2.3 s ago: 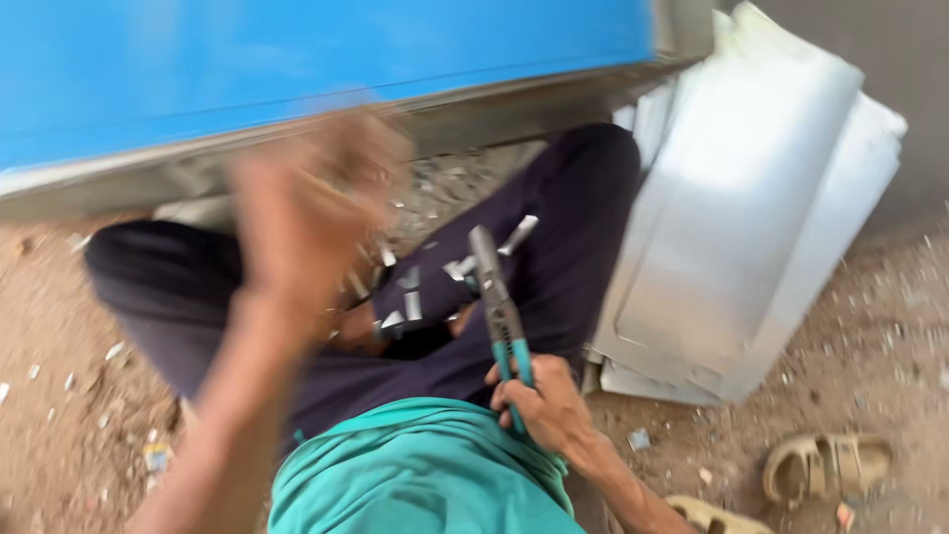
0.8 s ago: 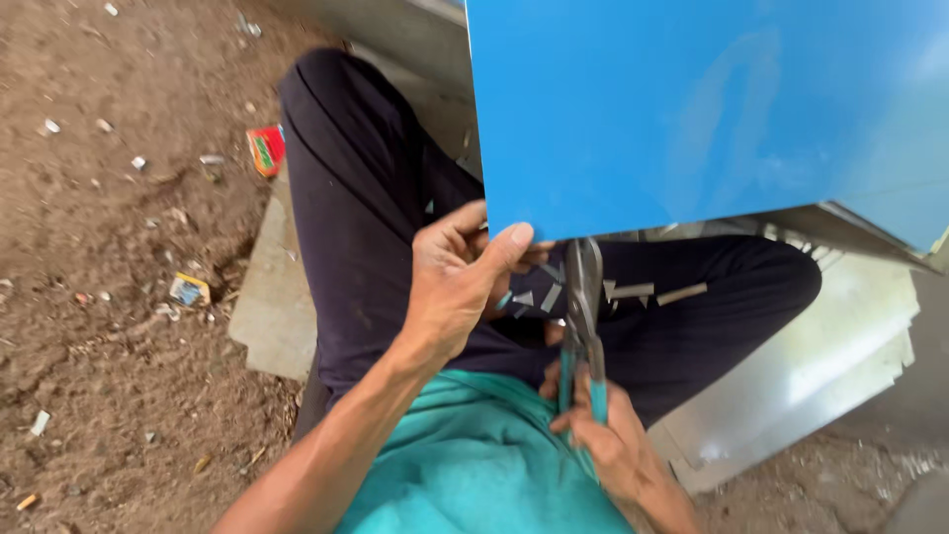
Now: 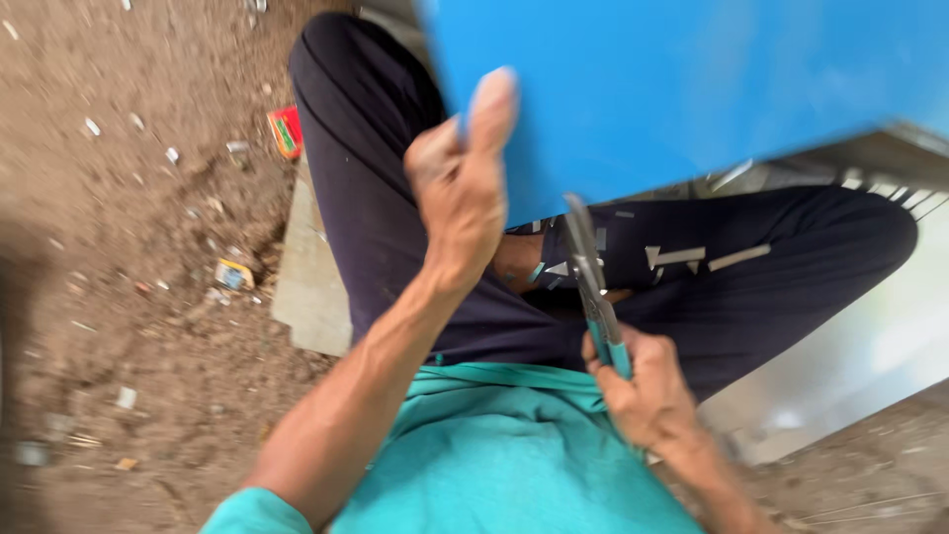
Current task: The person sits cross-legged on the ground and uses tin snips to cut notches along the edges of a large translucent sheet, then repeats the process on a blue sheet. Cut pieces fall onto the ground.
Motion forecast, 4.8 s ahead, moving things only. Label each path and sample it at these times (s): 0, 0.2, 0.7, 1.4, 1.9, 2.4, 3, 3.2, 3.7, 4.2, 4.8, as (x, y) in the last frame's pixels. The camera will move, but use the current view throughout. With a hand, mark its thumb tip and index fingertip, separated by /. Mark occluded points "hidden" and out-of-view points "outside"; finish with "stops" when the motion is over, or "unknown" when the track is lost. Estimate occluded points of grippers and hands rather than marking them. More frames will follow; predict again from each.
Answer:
tin snips with teal handles: (593, 289) (656, 309) (649, 333) (659, 318) (622, 318) (600, 266) (606, 243) (594, 262) (597, 261) (643, 321) (703, 346)
large blue metal sheet: (667, 82) (588, 97) (612, 152) (591, 159) (594, 131) (582, 84) (565, 76) (572, 77) (614, 100) (629, 84) (636, 113)
left hand: (493, 96)/(488, 170) (602, 179)/(585, 231) (671, 247)/(670, 248) (654, 257)/(649, 270) (581, 167)/(564, 165) (479, 194)/(443, 127) (477, 189)/(455, 122) (497, 185)/(475, 119) (535, 203)/(512, 145) (574, 198)/(576, 132) (608, 168)/(571, 157)
right hand: (607, 361)/(596, 356) (644, 399)/(619, 345) (605, 417)/(595, 341) (602, 389)/(588, 360) (646, 376)/(642, 374) (621, 373)/(578, 319) (631, 331)/(611, 313) (598, 368)/(563, 308) (580, 354)/(562, 327) (630, 417)/(609, 398) (651, 418)/(638, 387)

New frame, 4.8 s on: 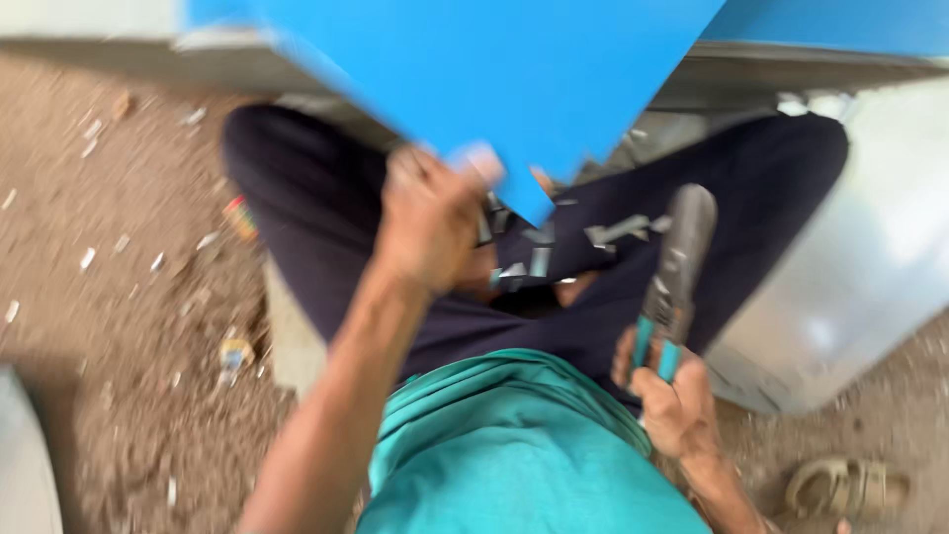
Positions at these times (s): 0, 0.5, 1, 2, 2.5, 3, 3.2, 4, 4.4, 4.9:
tin snips with teal handles: (672, 289) (643, 314) (644, 328) (573, 304) (592, 338) (623, 282) (598, 282) (495, 211) (589, 246) (586, 267)
large blue metal sheet: (497, 77) (579, 131) (598, 143) (683, 136) (684, 74) outside outside (395, 15) outside (535, 6)
left hand: (493, 138)/(460, 138) (651, 230)/(655, 227) (659, 239)/(656, 229) (518, 227)/(497, 207) (579, 54)/(547, 142) (390, 124)/(407, 128) (209, 32)/(224, 28) (299, 203)/(262, 216) outside/(328, 37) (484, 116)/(497, 129)
right hand: (634, 375)/(618, 347) (613, 398)/(595, 355) (609, 406)/(595, 376) (589, 388)/(564, 346) (612, 420)/(605, 410) (625, 369)/(619, 353) (616, 361)/(601, 355) (535, 266)/(539, 257) (628, 313)/(632, 320) (608, 348)/(585, 321)

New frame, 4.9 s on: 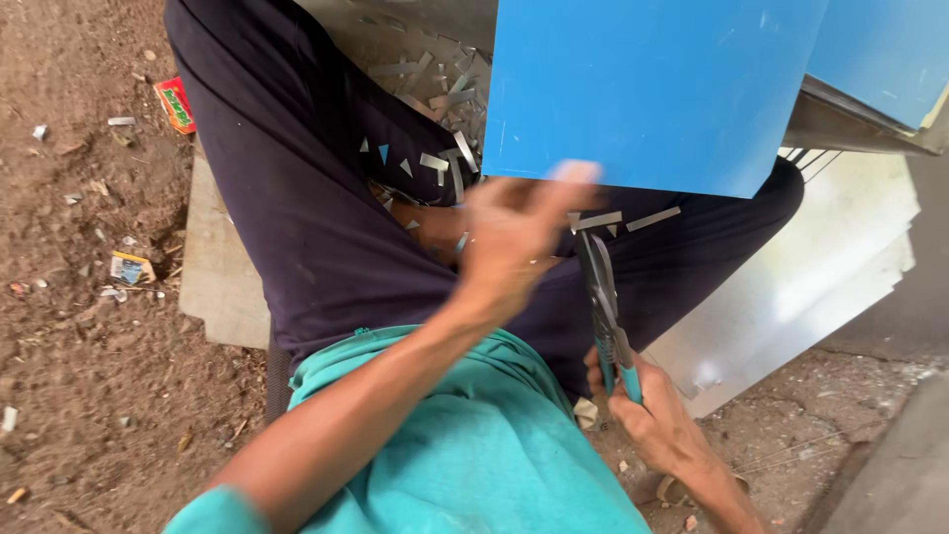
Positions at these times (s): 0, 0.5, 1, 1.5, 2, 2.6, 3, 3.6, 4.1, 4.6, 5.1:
tin snips with teal handles: (608, 319) (612, 282) (629, 302) (629, 320) (631, 319) (596, 291) (593, 273) (597, 301) (623, 300) (633, 305) (608, 327)
large blue metal sheet: (649, 82) (684, 122) (699, 123) (583, 100) (570, 108) (650, 84) (624, 80) (645, 73) (601, 16) (629, 81) (657, 11)
left hand: (581, 171)/(582, 182) (524, 189)/(533, 183) (595, 68)/(570, 148) (696, 224)/(688, 219) (690, 231)/(684, 225) (548, 218)/(533, 130) (530, 202)/(520, 112) (540, 197)/(514, 156) (674, 202)/(659, 193) (718, 241)/(705, 234) (665, 229)/(646, 226)
right hand: (618, 401)/(595, 369) (630, 363)/(614, 343) (648, 373)/(623, 352) (585, 394)/(575, 357) (582, 388)/(568, 371) (599, 392)/(563, 325) (615, 368)/(574, 305) (612, 363)/(604, 360) (574, 380)/(562, 335) (589, 371)/(580, 327) (616, 387)/(620, 371)

